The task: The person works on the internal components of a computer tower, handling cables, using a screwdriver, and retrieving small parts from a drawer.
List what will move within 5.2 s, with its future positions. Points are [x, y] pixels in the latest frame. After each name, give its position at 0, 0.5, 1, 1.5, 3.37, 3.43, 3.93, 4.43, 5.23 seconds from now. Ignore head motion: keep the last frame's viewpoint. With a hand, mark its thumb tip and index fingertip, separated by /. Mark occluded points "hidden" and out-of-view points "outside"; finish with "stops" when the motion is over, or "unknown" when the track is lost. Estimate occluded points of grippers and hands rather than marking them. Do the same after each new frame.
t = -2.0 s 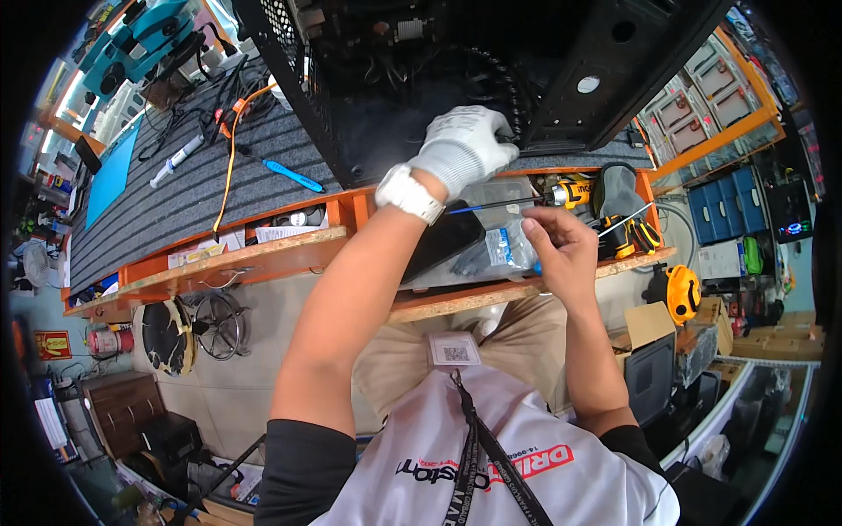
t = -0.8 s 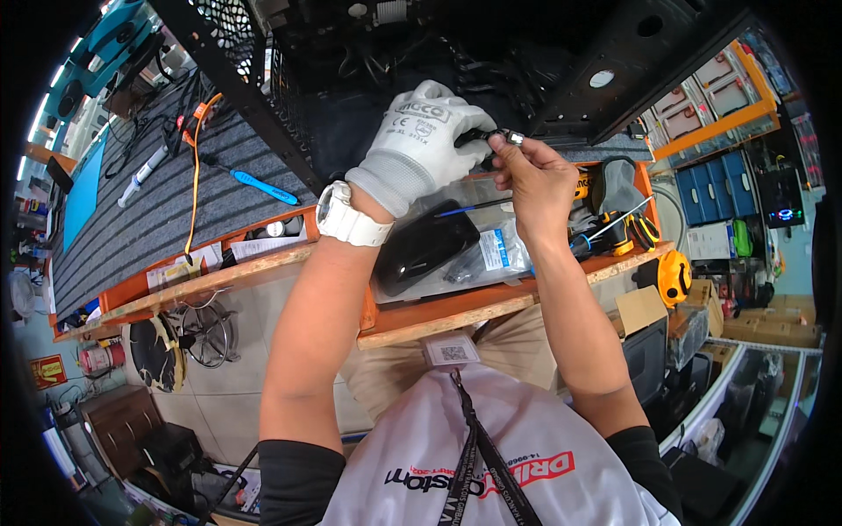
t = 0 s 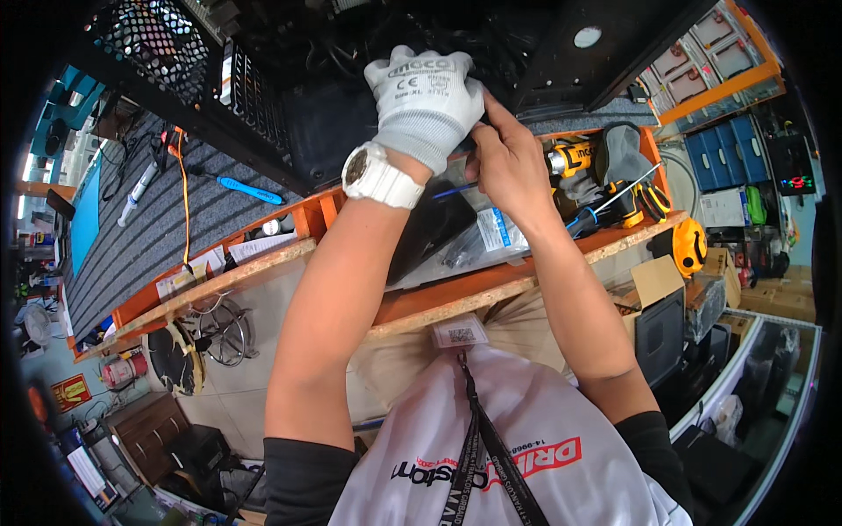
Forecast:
yellow SATA cable: [184, 191] [184, 191] [184, 191] [184, 191] [184, 191] [184, 191] [184, 191] [131, 177] [517, 353]
black power cable bundle: [480, 68] [478, 66] [483, 61] [484, 66] [462, 61] stops
left hand: [470, 88]/[459, 73] [471, 84]/[458, 72] [477, 87]/[462, 76] [474, 84]/[463, 72] [332, 313]/[324, 293] [327, 318]/[314, 299] [204, 290]/[209, 290] [148, 288]/[137, 283] [331, 424]/[324, 415]
right hand: [478, 130]/[477, 100] [553, 174]/[563, 137] [612, 89]/[636, 65] [600, 71]/[613, 55] [503, 257]/[511, 230] [492, 267]/[502, 237] [503, 248]/[516, 238] [448, 298]/[452, 267] [652, 321]/[657, 306]

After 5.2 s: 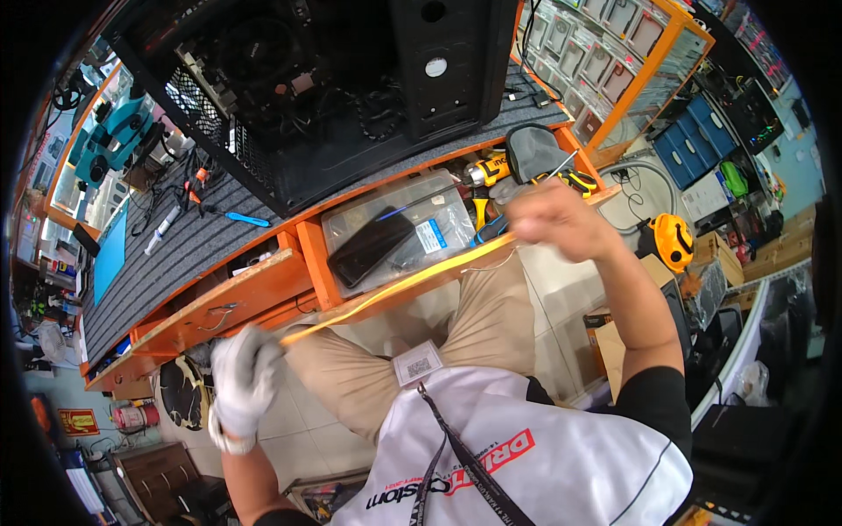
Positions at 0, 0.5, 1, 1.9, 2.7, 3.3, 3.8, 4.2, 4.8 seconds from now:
yellow SATA cable: [401, 283] [518, 211] [427, 137] [524, 194] [518, 167] [370, 186] [481, 146] [553, 152] [584, 154]
blue and black handled screwdriver: [497, 226] [497, 226] [497, 226] [497, 226] [497, 226] [497, 226] [497, 226] [497, 226] [433, 207]
grey fabric pouch with yellow trim: [534, 151] [534, 151] [534, 151] [538, 133] [522, 160] [513, 173] [547, 113] [565, 130] [565, 130]
left hand: [278, 355]/[275, 352] [401, 208]/[403, 179] [328, 197]/[333, 166] [534, 160]/[519, 131] [509, 140]/[503, 121] [219, 219]/[195, 203] [406, 182]/[385, 168] [495, 151]/[483, 135] [434, 235]/[428, 204]
right hand: [516, 239]/[539, 237] [626, 227]/[616, 244] [521, 218]/[526, 208] [539, 134]/[536, 133] [518, 173]/[515, 170] [521, 184]/[525, 170] [570, 117]/[580, 94] [562, 135]/[555, 134] [583, 150]/[579, 137]

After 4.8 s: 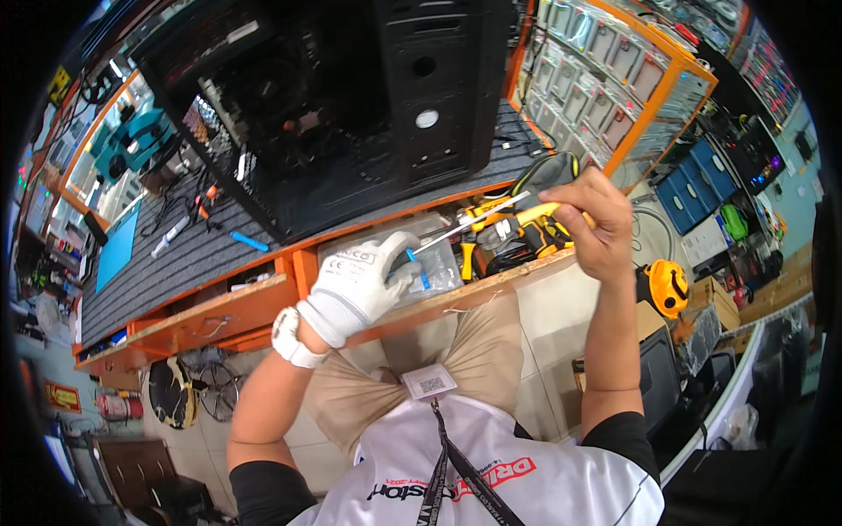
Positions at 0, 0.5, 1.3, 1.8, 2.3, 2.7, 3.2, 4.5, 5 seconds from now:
yellow SATA cable: [559, 209] [468, 279] [461, 300] [493, 265] [502, 227] [436, 356] [429, 328] [423, 321] [462, 302]
blue and black handled screwdriver: [414, 251] [438, 323] [391, 236] [465, 338] [447, 343] [388, 275] [369, 273] [366, 276] [425, 345]
left hand: [414, 276]/[412, 248] [414, 329]/[430, 300] [403, 251]/[400, 225] [448, 329]/[469, 292] [418, 341]/[436, 324] [383, 285]/[393, 261] [357, 286]/[385, 252] [348, 309]/[376, 270] [411, 355]/[432, 314]
right hand: [552, 208]/[549, 195] [475, 291]/[459, 280] [478, 340]/[473, 326] [521, 257]/[517, 242] [543, 178]/[550, 165] [485, 433]/[485, 419] [465, 367]/[476, 359] [448, 374]/[459, 365] [491, 262]/[494, 254]

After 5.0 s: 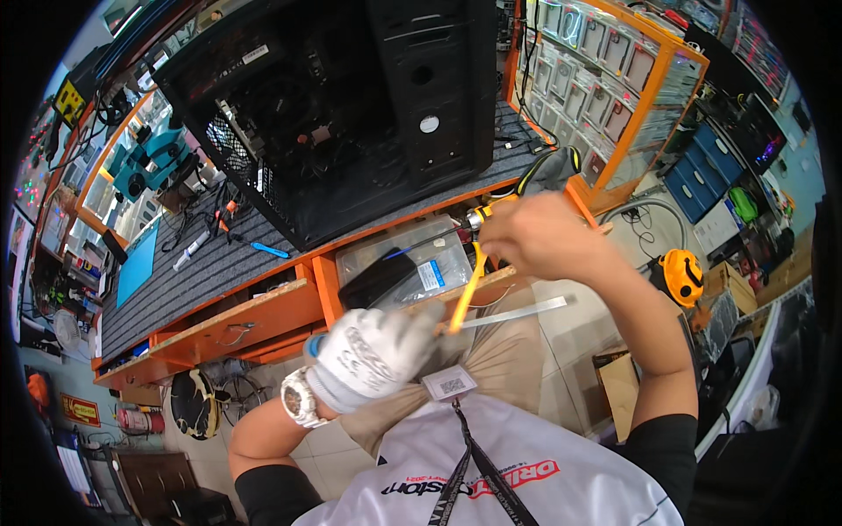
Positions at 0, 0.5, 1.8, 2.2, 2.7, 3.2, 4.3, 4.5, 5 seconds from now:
yellow SATA cable: [468, 289] [458, 323] [465, 275] [456, 304] [436, 305] [434, 301] [402, 289] [404, 291] [413, 277]
blue and black handled screwdriver: [434, 329] [421, 297] [439, 311] [412, 285] [405, 297] [400, 315] [372, 302] [373, 309] [379, 299]
left hand: [424, 342]/[440, 301] [412, 315]/[436, 278] [437, 331]/[454, 301] [419, 292]/[423, 273] [403, 316]/[420, 283] [418, 324]/[422, 289] [383, 312]/[378, 293] [389, 313]/[386, 284] [386, 310]/[387, 283]
right hand: [492, 251]/[495, 244] [476, 368]/[499, 364] [470, 284]/[446, 287] [481, 324]/[479, 309] [452, 339]/[459, 334] [438, 266]/[447, 255] [421, 301]/[432, 327] [424, 311]/[432, 305] [447, 259]/[443, 253]

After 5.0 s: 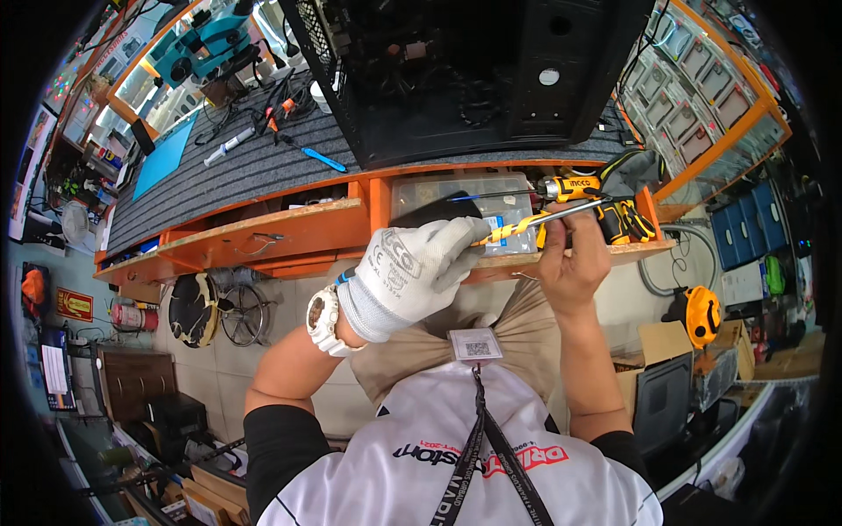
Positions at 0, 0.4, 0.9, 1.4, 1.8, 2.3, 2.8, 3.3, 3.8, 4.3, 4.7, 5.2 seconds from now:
yellow SATA cable: [510, 230] [494, 233] [480, 235] [533, 271] [534, 244] [565, 283] [527, 280] [597, 178] [665, 167] [562, 190] [493, 185] [444, 139]
blue and black handled screwdriver: [467, 245] [449, 234] [443, 242] [462, 279] [482, 251] [495, 283] [498, 285] [572, 196] [586, 218] [558, 191] stops
left hand: [470, 259]/[483, 229] [446, 253]/[486, 206] [446, 259]/[480, 201] [478, 293]/[532, 273] [480, 266]/[526, 229] [499, 297]/[531, 275] [510, 305]/[551, 280] [581, 217]/[601, 195] [598, 229]/[611, 205] [529, 167]/[527, 142] [447, 182]/[451, 159] [430, 117]/[433, 126]
right hand: [546, 222]/[548, 214] [509, 265]/[506, 256] [499, 259]/[496, 250] [538, 255]/[537, 263] [542, 265]/[547, 246] [557, 266]/[566, 261] [573, 258]/[567, 281] [612, 181]/[606, 175] [696, 150]/[694, 142] [607, 218]/[610, 195] [534, 204]/[552, 175] [434, 150]/[442, 126]

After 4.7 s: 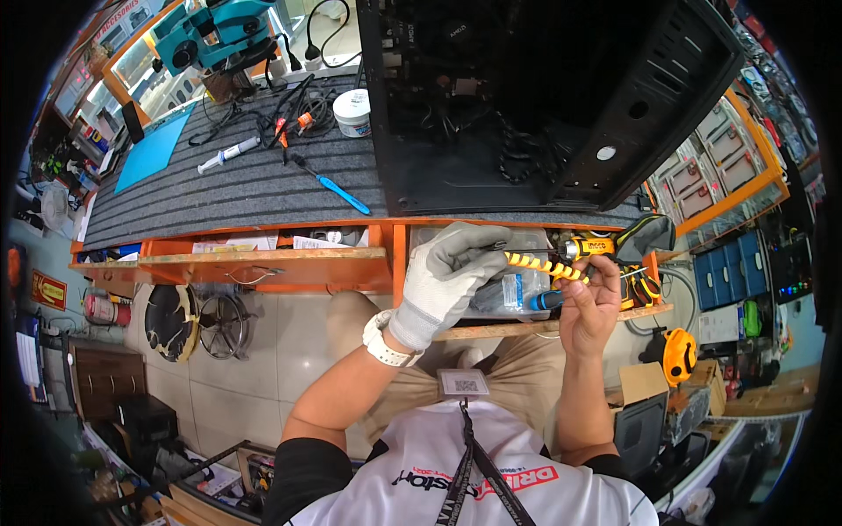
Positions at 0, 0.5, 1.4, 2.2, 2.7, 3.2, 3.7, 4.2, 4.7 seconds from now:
yellow SATA cable: [543, 266] [495, 203] [497, 123] [513, 176] [486, 114] stops
left hand: [503, 262]/[507, 234] [484, 175]/[482, 183] [437, 103]/[456, 87] [489, 150]/[500, 160] [428, 118]/[454, 94] [428, 114]/[447, 97] [457, 124]/[448, 102] [481, 155]/[469, 133] [483, 167]/[467, 119]
right hand: [576, 287]/[595, 258] [484, 215]/[498, 190] [494, 129]/[502, 119] [506, 183]/[516, 173] [485, 123]/[493, 116] [482, 117]/[493, 106] stops

